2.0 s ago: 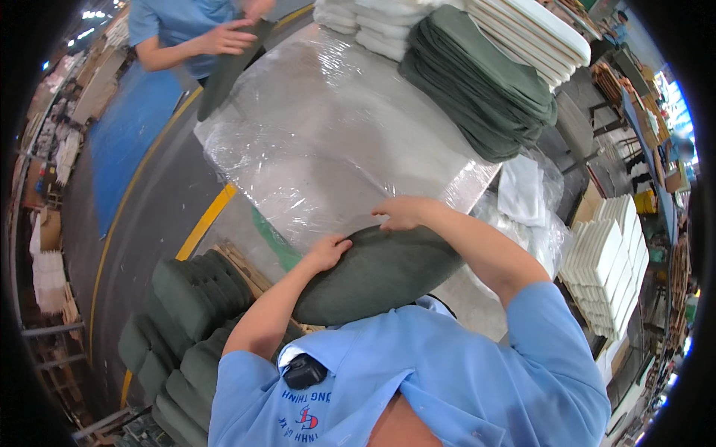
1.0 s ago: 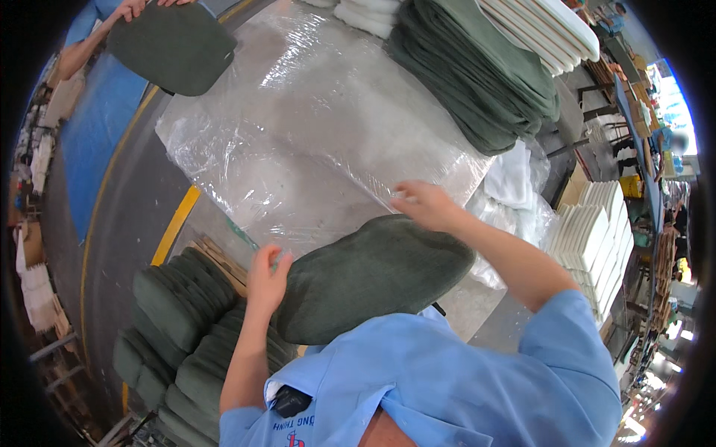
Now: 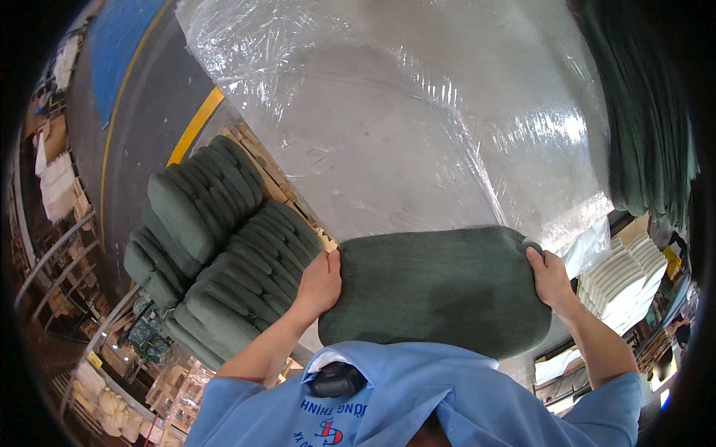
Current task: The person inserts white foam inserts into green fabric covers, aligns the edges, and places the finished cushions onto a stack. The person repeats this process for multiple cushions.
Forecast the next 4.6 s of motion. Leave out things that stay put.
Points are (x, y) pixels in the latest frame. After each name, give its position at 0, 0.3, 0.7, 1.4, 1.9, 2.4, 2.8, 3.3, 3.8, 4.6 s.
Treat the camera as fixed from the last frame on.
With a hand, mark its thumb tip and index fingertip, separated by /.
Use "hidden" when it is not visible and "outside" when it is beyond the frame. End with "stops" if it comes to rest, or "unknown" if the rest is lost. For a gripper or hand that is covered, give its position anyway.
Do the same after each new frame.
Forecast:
green-covered foam cushion: (434, 291) (437, 291) (446, 294) (440, 288) (438, 278) (497, 278) (467, 255) (479, 226) (480, 211) (503, 235)
left hand: (335, 249)/(332, 263) (331, 242)/(335, 250) (305, 287)/(315, 268) (334, 258)/(325, 261) (330, 226)/(328, 227) (291, 15)/(374, 32) outside/(491, 44) (467, 15)/(503, 29) (467, 11)/(502, 28) (491, 44)/(505, 25)
right hand: (531, 249)/(536, 265) (531, 239)/(528, 249) (556, 287)/(549, 273) (527, 257)/(526, 273) (530, 232)/(528, 243) (498, 361)/(538, 334) (457, 344)/(492, 302) (537, 93)/(537, 67) (658, 203)/(653, 190) (527, 60)/(521, 25)

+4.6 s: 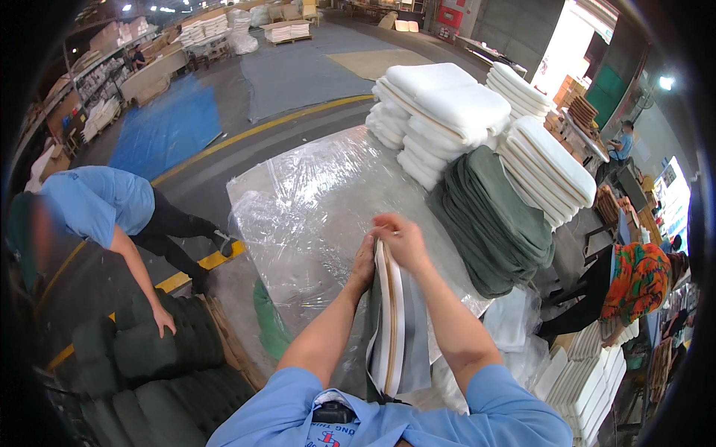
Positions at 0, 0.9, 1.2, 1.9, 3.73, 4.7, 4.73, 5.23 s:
green-covered foam cushion: (394, 317) (396, 314) (394, 315) (397, 323) (399, 317) (392, 269) (392, 271) (394, 292)
left hand: (372, 235)/(380, 227) (373, 234)/(379, 229) (381, 250)/(372, 248) (384, 304)/(397, 313) (385, 331)/(393, 345) (411, 226)/(402, 243) (411, 227)/(402, 244) (389, 220)/(403, 231)
right hand: (373, 230)/(373, 221) (384, 237)/(382, 233) (382, 241)/(376, 235) (399, 255)/(396, 257) (408, 288)/(408, 286) (393, 275)/(394, 274) (392, 276)/(393, 275) (392, 253)/(390, 253)

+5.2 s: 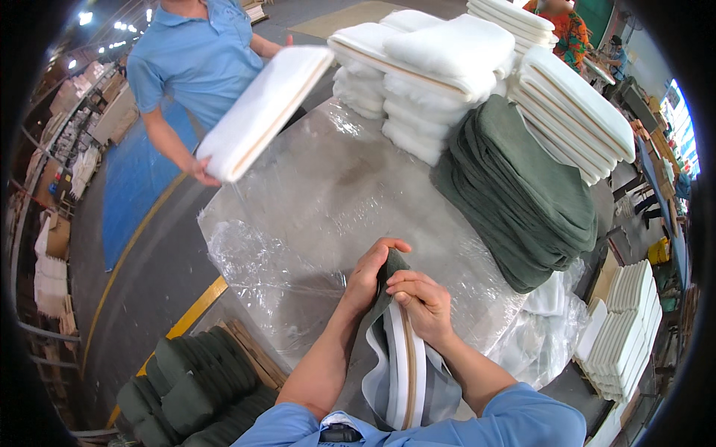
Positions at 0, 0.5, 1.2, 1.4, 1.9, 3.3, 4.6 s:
green-covered foam cushion: (403, 346) (414, 341) (411, 340) (411, 340) (413, 348) (402, 367) (441, 380)
left hand: (381, 244)/(406, 250) (369, 217)/(387, 217) (396, 216)/(403, 219) (399, 221)/(404, 229) (395, 223)/(413, 236) (275, 369)/(291, 368) (474, 341)/(478, 311)
right hand: (393, 294)/(391, 292) (416, 174)/(379, 178) (407, 222)/(398, 198) (408, 246)/(403, 223) (403, 267)/(399, 261) (511, 325)/(483, 325) (506, 318)/(510, 307)

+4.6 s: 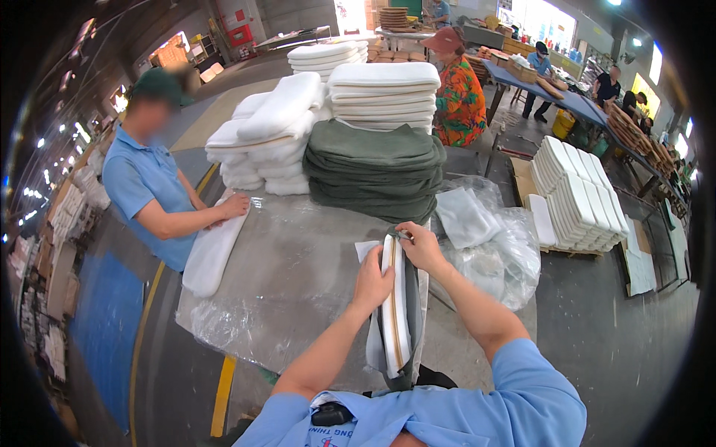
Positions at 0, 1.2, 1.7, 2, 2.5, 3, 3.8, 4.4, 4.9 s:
green-covered foam cushion: (396, 310) (397, 309) (393, 305) (395, 304) (388, 303) (387, 298) (386, 260) (375, 278) (359, 310)
left hand: (391, 267)/(380, 249) (398, 257)/(397, 241) (388, 250)/(386, 238) (394, 235)/(394, 228) (384, 233)/(386, 229) (376, 238)/(378, 234) (389, 225)/(367, 193) (368, 321)/(353, 256) (367, 360)/(359, 305)
right hand: (401, 239)/(401, 232) (400, 240)/(397, 231) (396, 241)/(405, 237) (402, 238)/(405, 241) (409, 212)/(399, 219) (377, 216)/(377, 235) (383, 178)/(374, 205) (384, 185)/(364, 232) (368, 241)/(350, 273)

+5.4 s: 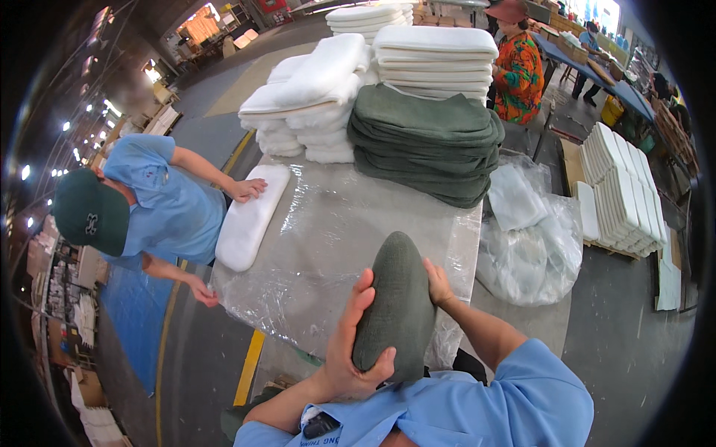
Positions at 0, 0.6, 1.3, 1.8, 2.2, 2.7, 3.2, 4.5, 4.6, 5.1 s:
green-covered foam cushion: (397, 310) (425, 312) (426, 288) (455, 315) (446, 304) (372, 335) (343, 337) (435, 297) (446, 294) (436, 298)
left hand: (393, 351)/(370, 292) (434, 364)/(404, 290) (419, 347)/(393, 294) (435, 362)/(445, 319) (450, 352)/(427, 296) (340, 390)/(317, 345) (262, 365)/(269, 357) (426, 376)/(406, 330) (435, 374)/(418, 328) (425, 180)/(431, 182)
right hand: (422, 256)/(415, 272) (444, 224)/(416, 250) (455, 240)/(436, 243) (498, 223)/(455, 244) (503, 230)/(461, 243) (438, 277)/(425, 294) (410, 292)/(402, 293) (434, 216)/(425, 209) (430, 215)/(423, 213) (413, 223)/(410, 221)

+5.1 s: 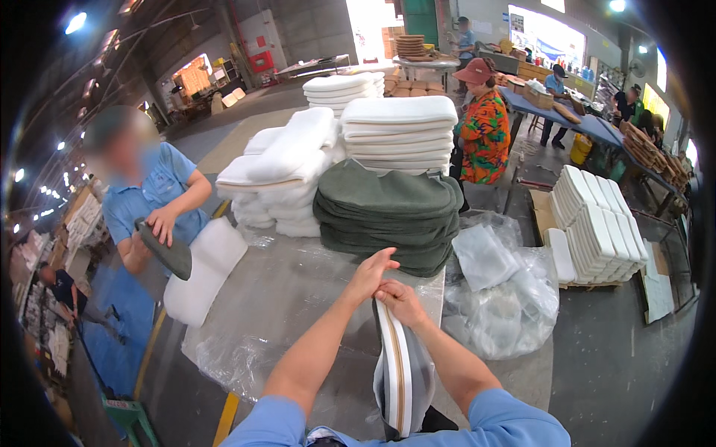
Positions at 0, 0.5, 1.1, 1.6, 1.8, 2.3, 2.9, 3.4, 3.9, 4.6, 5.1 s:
green-covered foam cushion: (401, 363) (400, 371) (365, 362) (353, 372) (353, 362) (379, 366) (383, 366) (392, 365) (396, 356) stops
left hand: (386, 253)/(394, 254) (425, 285)/(421, 294) (307, 287)/(312, 290) (273, 407)/(264, 389) (324, 422)/(306, 398) (372, 419)/(369, 396) (391, 298)/(390, 276) (406, 286)/(409, 281) (401, 284)/(402, 280) (407, 284)/(409, 280) (404, 286)/(405, 286)
right hand: (376, 294)/(374, 291) (384, 307)/(382, 307) (410, 363)/(406, 348) (429, 304)/(415, 316) (410, 264)/(401, 277) (380, 303)/(395, 280) (402, 298)/(407, 294) (406, 289)/(410, 295) (407, 287)/(407, 297) (409, 288)/(413, 297) (405, 297)/(409, 299)

